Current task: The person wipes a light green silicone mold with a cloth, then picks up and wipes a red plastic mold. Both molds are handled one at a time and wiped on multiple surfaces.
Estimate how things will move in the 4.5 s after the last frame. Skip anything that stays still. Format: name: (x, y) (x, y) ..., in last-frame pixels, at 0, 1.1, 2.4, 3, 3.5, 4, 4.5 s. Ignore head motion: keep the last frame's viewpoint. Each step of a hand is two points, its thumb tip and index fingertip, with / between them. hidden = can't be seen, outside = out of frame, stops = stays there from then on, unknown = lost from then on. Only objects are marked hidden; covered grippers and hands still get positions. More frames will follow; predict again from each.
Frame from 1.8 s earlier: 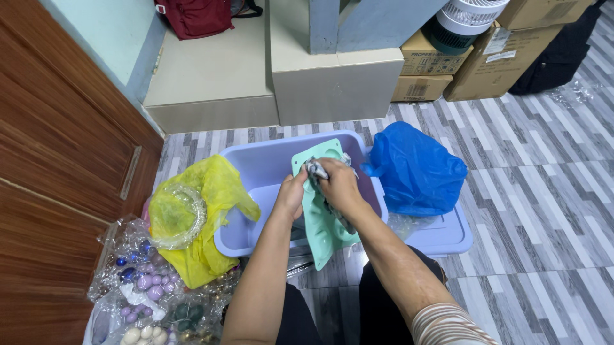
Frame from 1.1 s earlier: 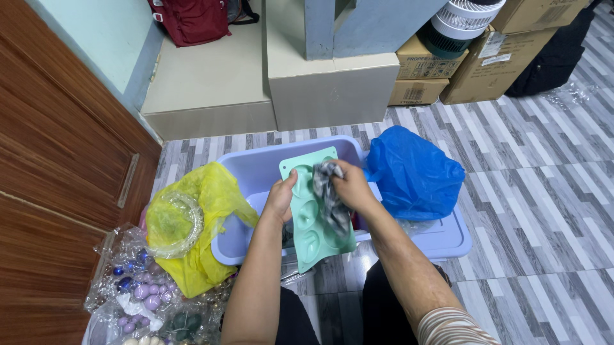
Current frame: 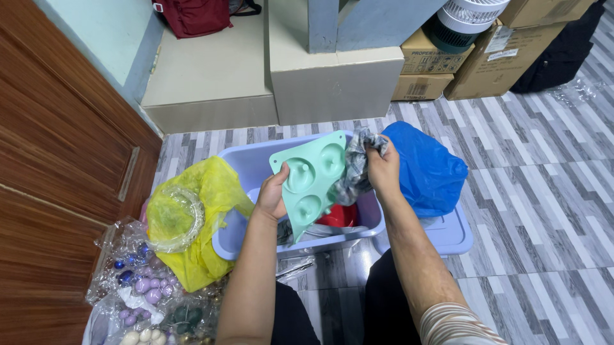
light green silicone donut mold: (309, 182) (324, 192) (311, 187) (318, 202) (308, 211) (305, 201) (313, 201)
gray plaid cloth: (356, 167) (358, 190) (336, 213) (361, 192) (340, 204) (340, 178) (322, 171)
left hand: (284, 164)/(306, 163) (291, 177)/(293, 173) (290, 165)/(301, 160) (281, 164)/(301, 162) (307, 191)/(309, 175) (289, 166)/(307, 164) (297, 167)/(313, 165)
right hand: (366, 143)/(365, 139) (350, 158)/(351, 158) (335, 199)/(318, 188) (351, 163)/(349, 149) (325, 180)/(322, 173) (348, 151)/(353, 146) (331, 182)/(312, 168)

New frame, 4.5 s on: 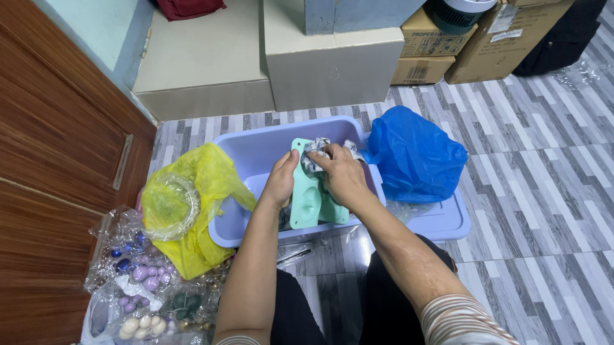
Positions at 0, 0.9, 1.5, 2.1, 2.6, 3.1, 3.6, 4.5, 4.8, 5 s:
light green silicone donut mold: (311, 187) (329, 153) (301, 170) (307, 180) (304, 183) (307, 183) (309, 173) (314, 152) (309, 148) (303, 168)
gray plaid cloth: (320, 156) (323, 192) (334, 178) (323, 170) (308, 155) (321, 170) (338, 161) (328, 199) (328, 192) (336, 179)
left hand: (295, 151)/(311, 149) (301, 150)/(308, 134) (282, 144)/(295, 130) (289, 145)/(306, 136) (287, 142)/(303, 131) (296, 146)/(314, 139) (280, 143)/(298, 131) (297, 146)/(310, 130) (300, 148)/(315, 134) (286, 144)/(303, 130)
right hand: (329, 168)/(310, 153) (322, 166)/(316, 168) (347, 149)/(336, 149) (330, 162)/(318, 154) (324, 171)/(307, 152) (322, 166)/(320, 151) (345, 152)/(342, 135) (320, 165)/(311, 167) (330, 155)/(319, 156) (346, 146)/(337, 146)

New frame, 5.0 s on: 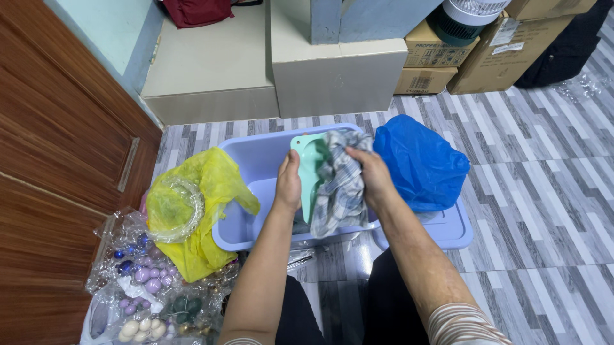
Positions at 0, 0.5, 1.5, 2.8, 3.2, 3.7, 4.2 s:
light green silicone donut mold: (308, 172) (316, 189) (310, 185) (311, 223) (315, 201) (314, 194) (318, 187)
gray plaid cloth: (340, 184) (336, 180) (357, 178) (329, 171) (342, 163) (328, 169) (347, 188)
left hand: (291, 148)/(308, 135) (303, 153)/(319, 149) (282, 148)/(305, 143) (320, 187)/(317, 185) (308, 165)/(316, 167) (304, 159)/(312, 165) (299, 156)/(309, 156)
right hand: (350, 152)/(342, 152) (342, 176)/(319, 156) (360, 151)/(359, 137) (337, 184)/(326, 166) (352, 172)/(338, 144) (335, 184)/(322, 168) (338, 168)/(329, 164)

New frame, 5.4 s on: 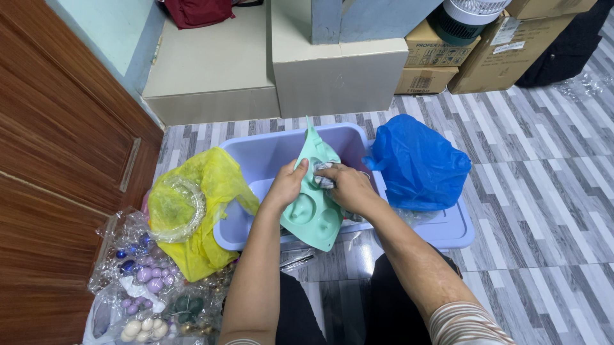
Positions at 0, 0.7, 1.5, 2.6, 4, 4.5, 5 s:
light green silicone donut mold: (313, 195) (326, 181) (329, 181) (322, 197) (322, 197) (325, 192) (320, 195)
gray plaid cloth: (324, 175) (367, 179) (372, 178) (335, 166) (318, 177) (333, 169) (327, 176)
left hand: (306, 160)/(315, 165) (304, 167)/(316, 160) (308, 171)/(310, 159) (316, 168)/(316, 146) (301, 155)/(312, 151) (302, 156)/(310, 152) (301, 155)/(315, 154)
right hand: (336, 190)/(318, 173) (362, 142)/(361, 147) (355, 145)/(363, 136) (335, 172)/(333, 158) (331, 190)/(311, 174) (349, 178)/(330, 159) (337, 188)/(324, 174)

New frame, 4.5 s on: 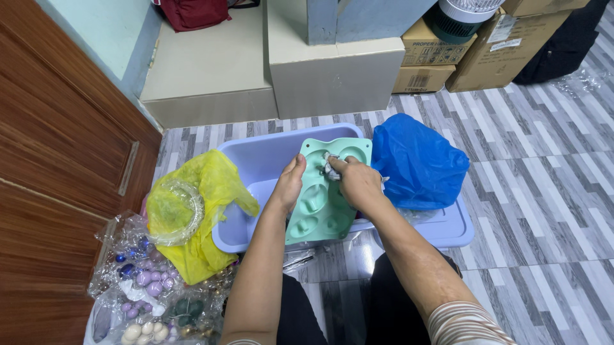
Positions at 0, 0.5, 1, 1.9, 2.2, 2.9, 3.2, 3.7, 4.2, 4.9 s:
light green silicone donut mold: (324, 192) (319, 195) (314, 192) (322, 173) (326, 184) (329, 196) (323, 212) (306, 196) (311, 191) (314, 183)
gray plaid cloth: (332, 169) (325, 175) (335, 203) (378, 163) (379, 189) (378, 200) (345, 178) (333, 170) (326, 170) (331, 210)
left hand: (300, 156)/(308, 152) (299, 155)/(313, 154) (299, 155)/(307, 149) (277, 150)/(291, 145) (287, 154)/(299, 145) (302, 161)/(297, 146) (330, 194)/(329, 195) (306, 163)/(316, 173) (299, 155)/(314, 152) (311, 158)/(318, 152)
right hand: (347, 177)/(328, 158) (336, 187)/(323, 173) (324, 182)/(314, 173) (369, 139)/(368, 136) (369, 148)/(351, 148) (341, 170)/(333, 176) (329, 187)/(323, 188) (349, 173)/(332, 155) (338, 185)/(325, 169) (316, 188)/(307, 175)

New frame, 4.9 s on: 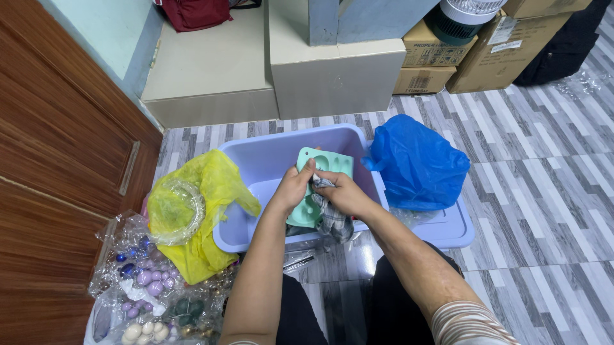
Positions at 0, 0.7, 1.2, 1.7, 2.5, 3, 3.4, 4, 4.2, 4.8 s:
light green silicone donut mold: (315, 184) (313, 191) (310, 196) (305, 193) (317, 197) (313, 194) (314, 195) (310, 186) (312, 174) (313, 169)
gray plaid cloth: (332, 211) (329, 178) (322, 177) (327, 181) (330, 172) (344, 193) (325, 169) (335, 211) (331, 210) (330, 210)
left hand: (312, 159)/(319, 153) (300, 155)/(318, 155) (301, 158)/(322, 160) (293, 155)/(315, 156) (311, 158)/(331, 155) (303, 156)/(322, 152) (301, 155)/(320, 151) (294, 154)/(313, 143) stops
right hand: (317, 189)/(308, 176) (338, 186)/(324, 173) (329, 191)/(312, 175) (335, 189)/(322, 178) (329, 176)/(330, 165) (336, 179)/(344, 172) (330, 181)/(322, 167) (323, 176)/(321, 181) (326, 169)/(317, 173) (319, 173)/(312, 177)

